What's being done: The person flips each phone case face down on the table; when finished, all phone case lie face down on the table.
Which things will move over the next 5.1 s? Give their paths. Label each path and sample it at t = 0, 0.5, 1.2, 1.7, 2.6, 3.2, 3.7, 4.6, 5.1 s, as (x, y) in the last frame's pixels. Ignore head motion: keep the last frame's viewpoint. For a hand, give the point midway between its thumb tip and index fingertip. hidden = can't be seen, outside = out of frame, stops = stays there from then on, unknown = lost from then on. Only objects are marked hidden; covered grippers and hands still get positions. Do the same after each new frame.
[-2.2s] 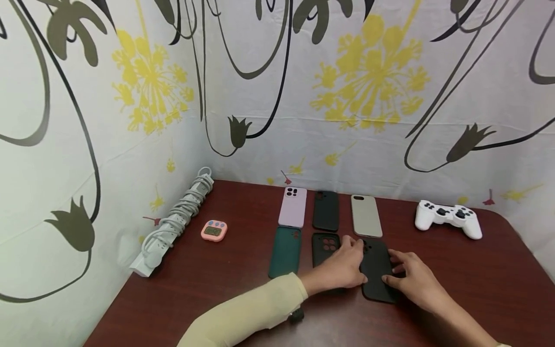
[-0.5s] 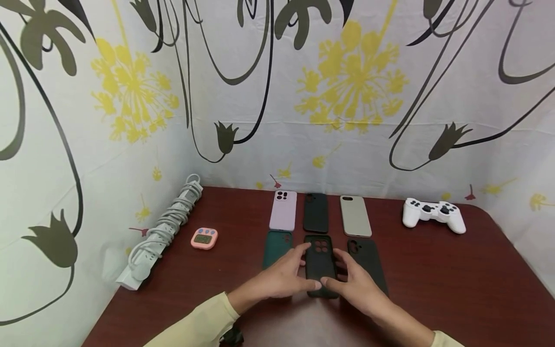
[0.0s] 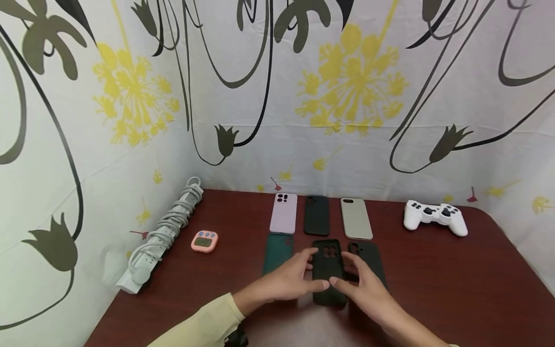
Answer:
dark phone case with printed design: (329, 273) (337, 269) (337, 267) (330, 266) (320, 267) (322, 264) (320, 264) stops
left hand: (327, 265) (337, 263) (342, 262) (336, 258) (318, 254) (315, 253) stops
right hand: (341, 262) (351, 253) (352, 247) (350, 249) (329, 269) (338, 255) (336, 255) (333, 258) (333, 259)

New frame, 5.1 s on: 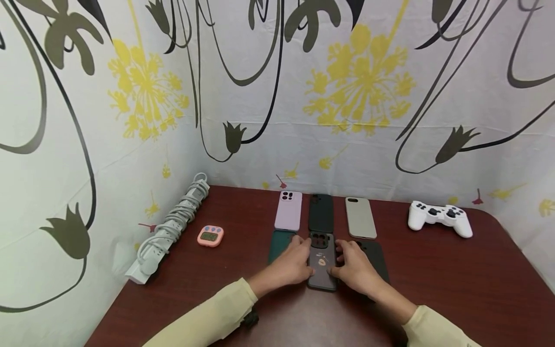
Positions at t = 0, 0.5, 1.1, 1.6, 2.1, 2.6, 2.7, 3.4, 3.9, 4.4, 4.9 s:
left hand: (317, 253) (302, 240) (281, 247) (282, 247) (286, 244) (291, 240) (294, 239) (292, 245) (287, 242) (280, 239) (277, 238)
right hand: (337, 256) (328, 244) (301, 254) (297, 256) (299, 255) (304, 248) (306, 244) (302, 238) (294, 239) (286, 250) (283, 257)

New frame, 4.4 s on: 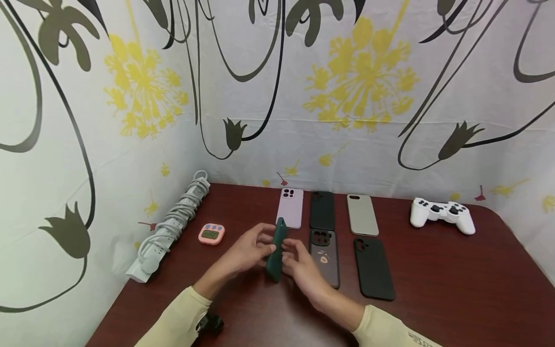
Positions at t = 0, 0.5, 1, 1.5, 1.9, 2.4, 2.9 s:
left hand: (281, 237) (278, 237) (277, 239) (278, 247) stops
right hand: (288, 248) (285, 255) (295, 252) (297, 251) (295, 255) stops

